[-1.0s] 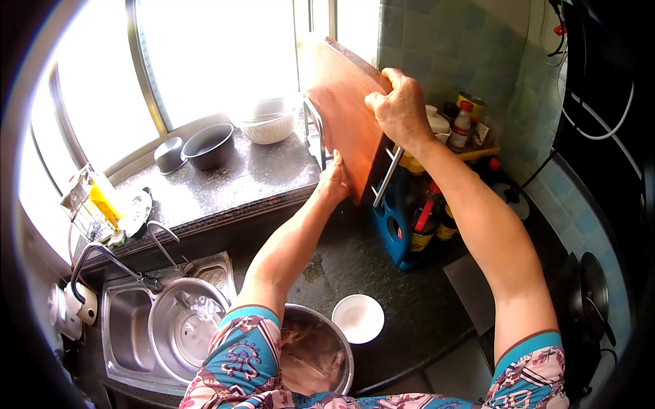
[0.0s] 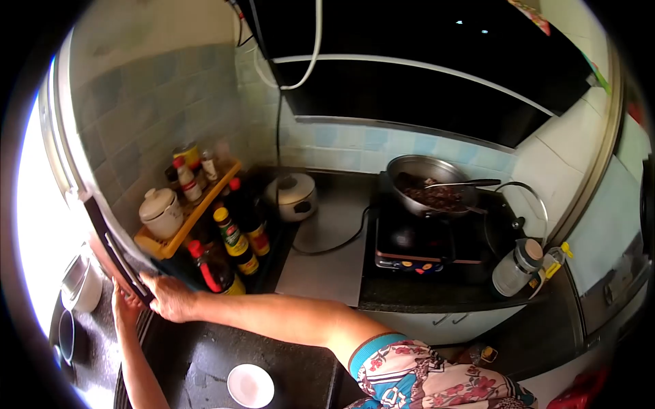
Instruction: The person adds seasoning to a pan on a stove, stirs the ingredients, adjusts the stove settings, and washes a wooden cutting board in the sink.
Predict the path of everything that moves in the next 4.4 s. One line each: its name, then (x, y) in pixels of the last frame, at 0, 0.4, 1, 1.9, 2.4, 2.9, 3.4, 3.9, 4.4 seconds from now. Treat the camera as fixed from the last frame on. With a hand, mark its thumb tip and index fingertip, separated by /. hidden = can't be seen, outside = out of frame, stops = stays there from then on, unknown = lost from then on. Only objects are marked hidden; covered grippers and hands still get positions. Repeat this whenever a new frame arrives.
left hand: (112, 276)/(126, 282) (130, 313)/(141, 320) outside/(134, 403) unknown
right hand: (155, 303)/(144, 276) (225, 369)/(220, 361) (340, 347)/(335, 341) unknown

